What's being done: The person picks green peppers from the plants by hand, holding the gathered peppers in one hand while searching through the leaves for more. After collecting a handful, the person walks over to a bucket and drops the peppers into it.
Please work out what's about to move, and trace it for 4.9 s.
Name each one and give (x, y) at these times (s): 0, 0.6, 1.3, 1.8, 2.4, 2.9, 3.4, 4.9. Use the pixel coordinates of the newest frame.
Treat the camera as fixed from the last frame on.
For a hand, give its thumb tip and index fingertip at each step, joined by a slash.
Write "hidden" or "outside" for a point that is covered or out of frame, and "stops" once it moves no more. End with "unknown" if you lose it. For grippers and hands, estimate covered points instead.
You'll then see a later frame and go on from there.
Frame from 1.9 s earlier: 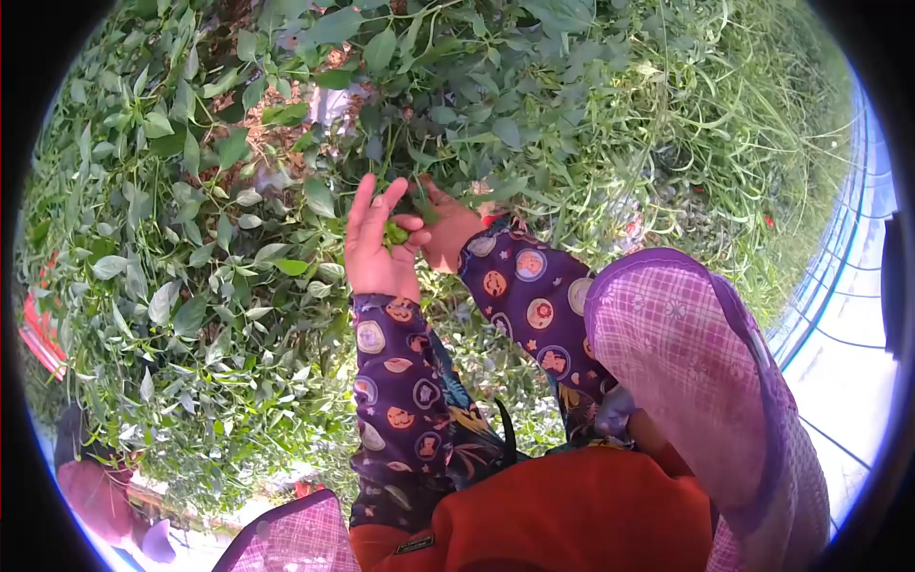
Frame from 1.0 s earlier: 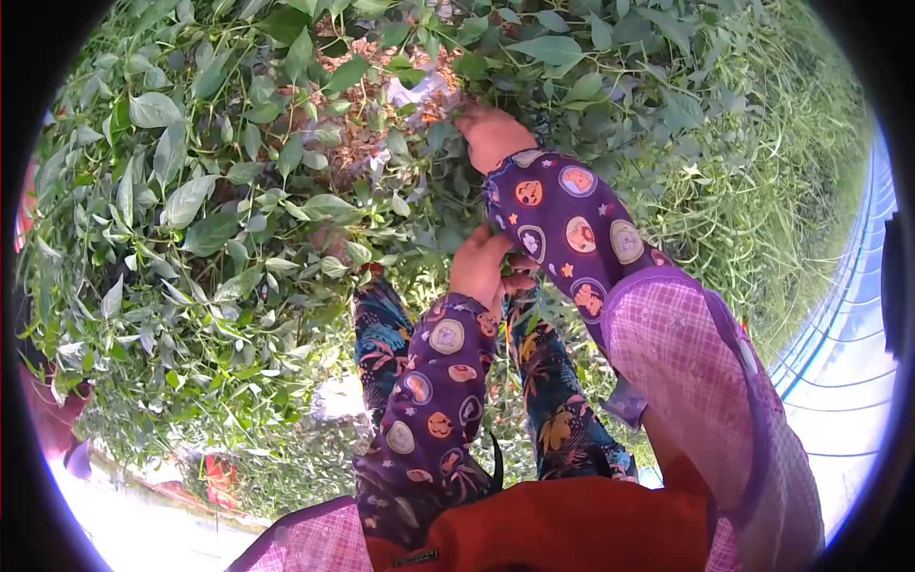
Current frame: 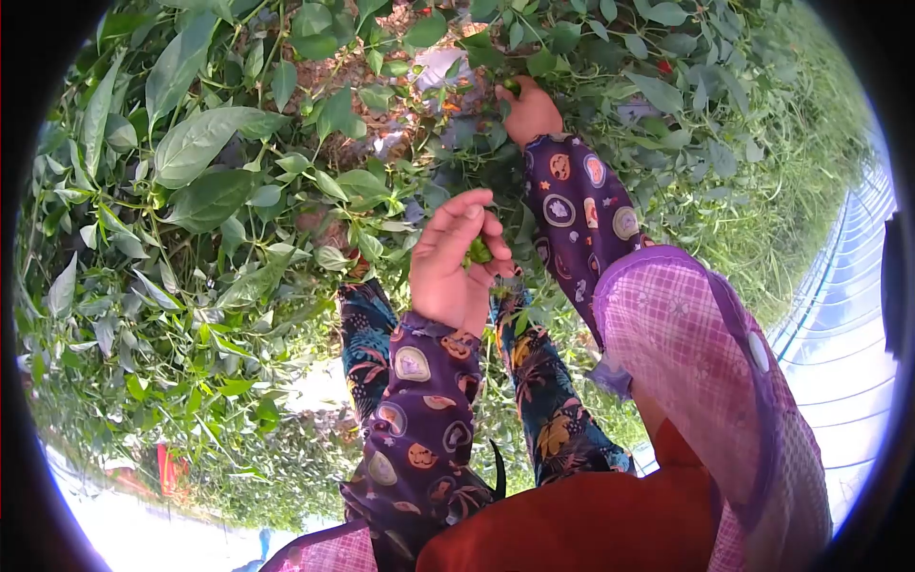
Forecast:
handful of green peppers: (479, 250) (467, 234) (531, 285) (533, 279) (542, 279) (546, 272) (558, 274) (502, 243)
green pepper: hidden hidden hidden hidden hidden hidden (609, 142) (480, 210)
left hand: (470, 215)/(483, 196) (457, 203)/(460, 176) (530, 254)/(547, 220) (537, 248)/(547, 208) (546, 249)/(554, 207) (550, 242)/(556, 202) (558, 246)/(572, 230) (506, 213)/(486, 203)
right hand: (503, 92)/(517, 83) (532, 163)/(507, 132) (572, 113)/(573, 105) (544, 105)/(533, 91) (555, 87)/(558, 76) (575, 90)/(567, 87) (622, 138)/(602, 136) (550, 83)/(550, 78)

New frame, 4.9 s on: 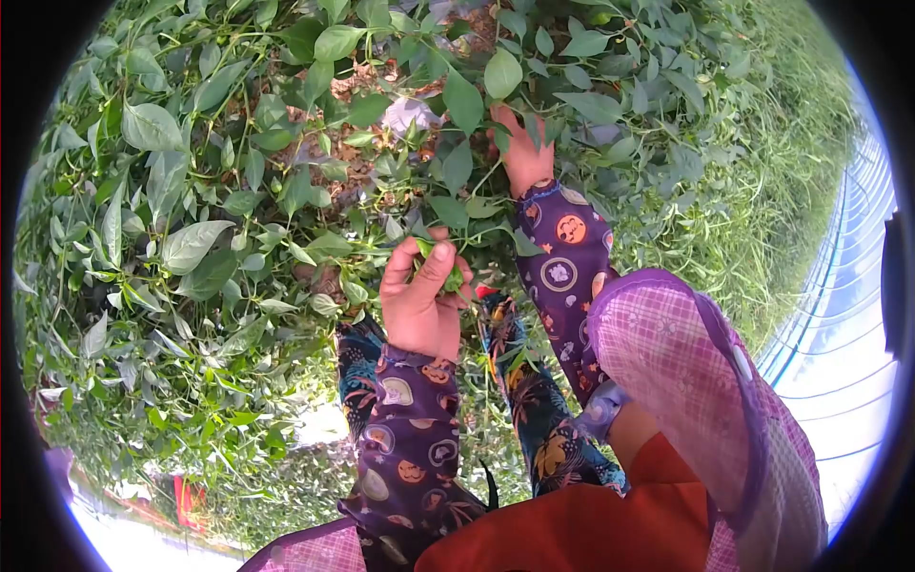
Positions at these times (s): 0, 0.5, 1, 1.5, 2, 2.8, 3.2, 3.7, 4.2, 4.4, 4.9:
handful of green peppers: (449, 276) (441, 282) (409, 290) (372, 299) (317, 322) (343, 311) (397, 290) (381, 276) (393, 269) (380, 263) (344, 268)
left hand: (448, 249)/(431, 242) (421, 237)/(426, 228) (419, 238)/(422, 232) (343, 258)/(347, 248) (289, 287)/(292, 269) (311, 274)/(314, 219) (372, 255)/(370, 222) (365, 242)/(343, 218) (370, 227)/(327, 180) (354, 224)/(338, 191) (316, 230)/(326, 200)
right hand: (499, 111)/(502, 105) (478, 278)/(480, 242) (462, 264)/(477, 248) (250, 75)/(269, 53) (211, 39)/(204, 28) (418, 53)/(401, 30) (411, 45)/(399, 22) (392, 89)/(383, 65) (386, 128)/(346, 92) (382, 150)/(341, 112) (251, 39)/(257, 33)

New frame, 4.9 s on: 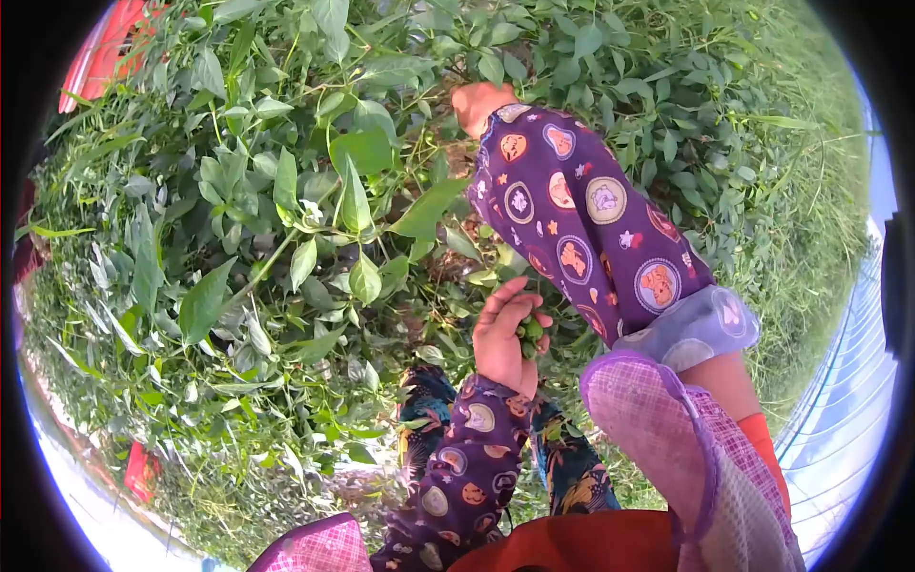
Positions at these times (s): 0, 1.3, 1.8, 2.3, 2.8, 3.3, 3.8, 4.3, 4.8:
handful of green peppers: (530, 332) (523, 353) (482, 346) (471, 350) hidden hidden hidden hidden hidden
green pepper: hidden (499, 306) (441, 315) hidden hidden hidden hidden hidden hidden
left hand: (523, 304)/(523, 284) (521, 302)/(524, 304) (458, 309)/(471, 312) (450, 322)/(456, 317) (467, 322)/(475, 317) (582, 344)/(581, 350) (611, 378)/(600, 372) (610, 383)/(602, 375) (603, 394)/(596, 387)
right hand: (460, 114)/(465, 111) (536, 317)/(543, 300) (475, 325)/(501, 332) (335, 302)/(324, 225) (275, 365)/(269, 347) (593, 397)/(584, 385) (613, 373)/(607, 363) (529, 258)/(505, 239) (397, 173)/(407, 129)

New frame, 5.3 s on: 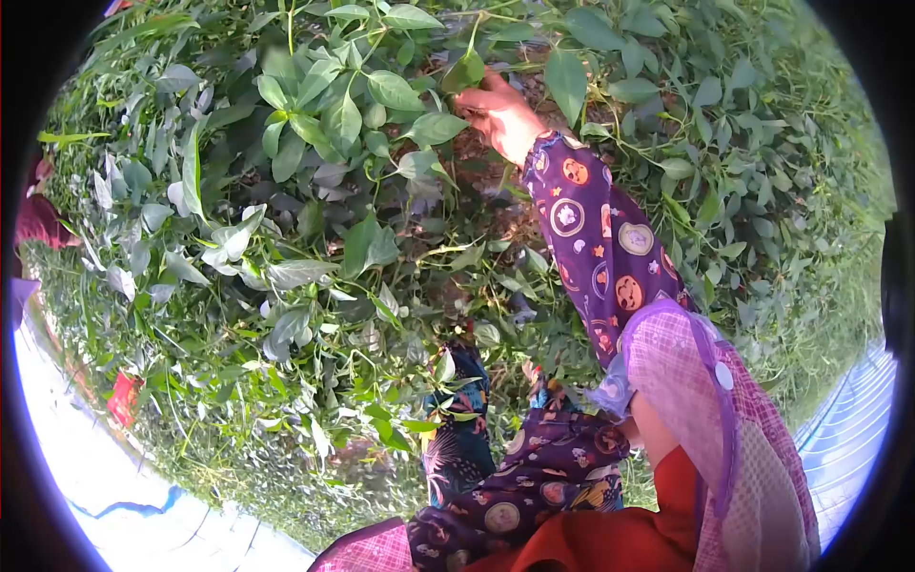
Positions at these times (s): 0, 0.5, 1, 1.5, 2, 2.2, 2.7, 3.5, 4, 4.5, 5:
handful of green peppers: hidden hidden (678, 402) (677, 365) (647, 351) (641, 354) (631, 340) (681, 346) (697, 350) (687, 358) (681, 357)
green pepper: hidden hidden hidden hidden hidden (623, 182) (655, 300) hidden hidden hidden hidden
green pepper: hidden hidden (702, 211) (702, 211) (702, 211) (702, 211) (702, 211) (715, 255) hidden hidden hidden
left hand: (645, 413)/(640, 407) (664, 396)/(661, 393) (699, 386)/(696, 377) (696, 346)/(690, 343) (644, 311)/(655, 325) (642, 318)/(647, 309) (643, 320)/(633, 295) (700, 341)/(692, 310) (712, 346)/(703, 342) (701, 370)/(698, 359) (697, 369)/(693, 359)
right hand: (464, 109)/(464, 75) (594, 138)/(583, 142) (721, 280)/(705, 273) (726, 324)/(705, 291) (579, 177)/(584, 171) (628, 204)/(634, 184) (661, 305)/(655, 279) (715, 271)/(711, 256) (741, 315)/(736, 280) (799, 250)/(787, 239) (761, 285)/(756, 281)

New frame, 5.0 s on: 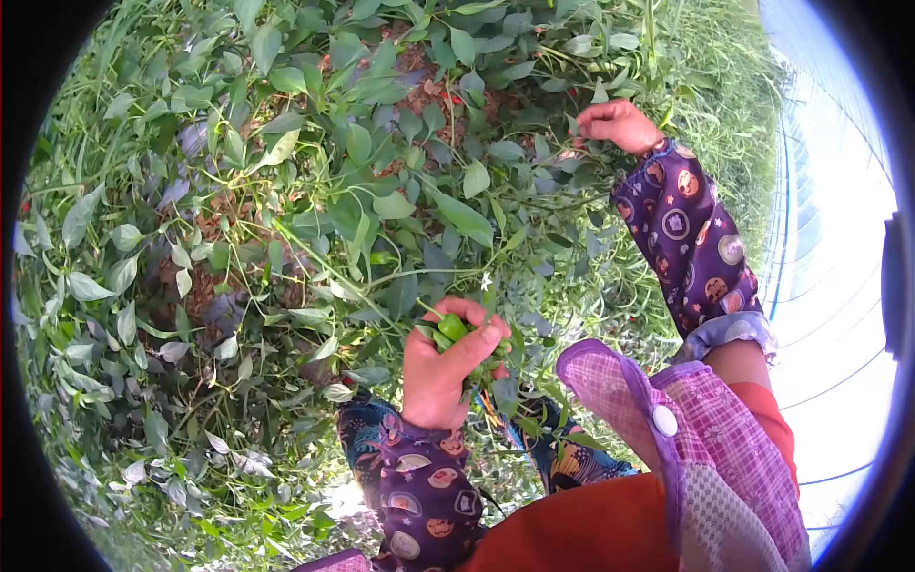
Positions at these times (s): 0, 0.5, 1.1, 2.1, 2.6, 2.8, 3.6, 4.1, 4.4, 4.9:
handful of green peppers: (455, 335) (458, 333) (460, 325) (440, 326) (419, 312) (398, 309) (382, 341) (317, 334) (297, 330) (264, 350)
green pepper: hidden hidden (484, 7) (480, 41) (477, 74) (417, 279) hidden hidden hidden hidden
left hand: (493, 331)/(480, 322) (497, 331)/(478, 315) (498, 317)/(482, 307) (483, 319)/(473, 295) (462, 298)/(446, 249) (436, 283)/(418, 240) (387, 333)/(416, 306) (296, 315)/(351, 283) (279, 310)/(312, 265) (210, 327)/(219, 296)
right hand: (585, 130)/(576, 130) (573, 170)/(578, 159) (605, 61)/(588, 16) (475, 6)/outside (492, 81)/(485, 67) (462, 280)/(421, 237) (239, 75)/(230, 68) (278, 200)/(234, 171) (289, 202)/(240, 160) (277, 57)/(269, 23)

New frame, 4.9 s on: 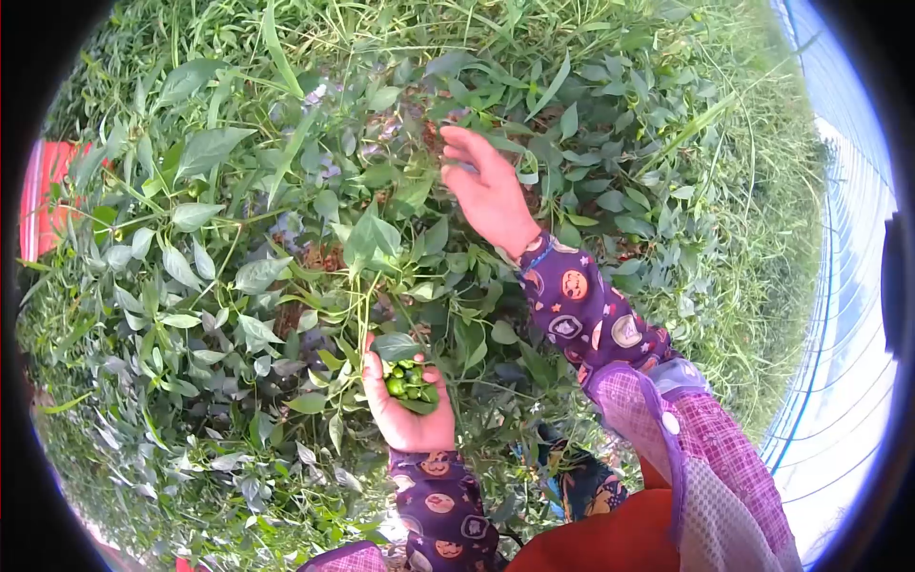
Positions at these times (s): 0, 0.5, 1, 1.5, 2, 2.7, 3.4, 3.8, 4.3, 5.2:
handful of green peppers: (407, 382) (398, 380) (420, 376) (419, 376) (431, 373) (449, 367) (448, 388) (478, 373) (481, 338) (444, 332)
left hand: (369, 357)/(373, 337) (356, 352)/(350, 325) (388, 345)/(395, 330) (385, 346)/(389, 327) (399, 340)/(402, 319) (422, 335)/(425, 317) (424, 355)/(434, 335) (503, 361)/(490, 334) (505, 325)/(483, 309) (458, 307)/(458, 305)
right hand: (445, 174)/(438, 140) (409, 275)/(375, 254) (418, 284)/(386, 262) (416, 238)/(400, 196) (525, 152)/(540, 128) (458, 141)/(465, 118) (602, 144)/(587, 131) (545, 248)/(542, 225) (514, 304)/(494, 274) (509, 303)/(489, 247)

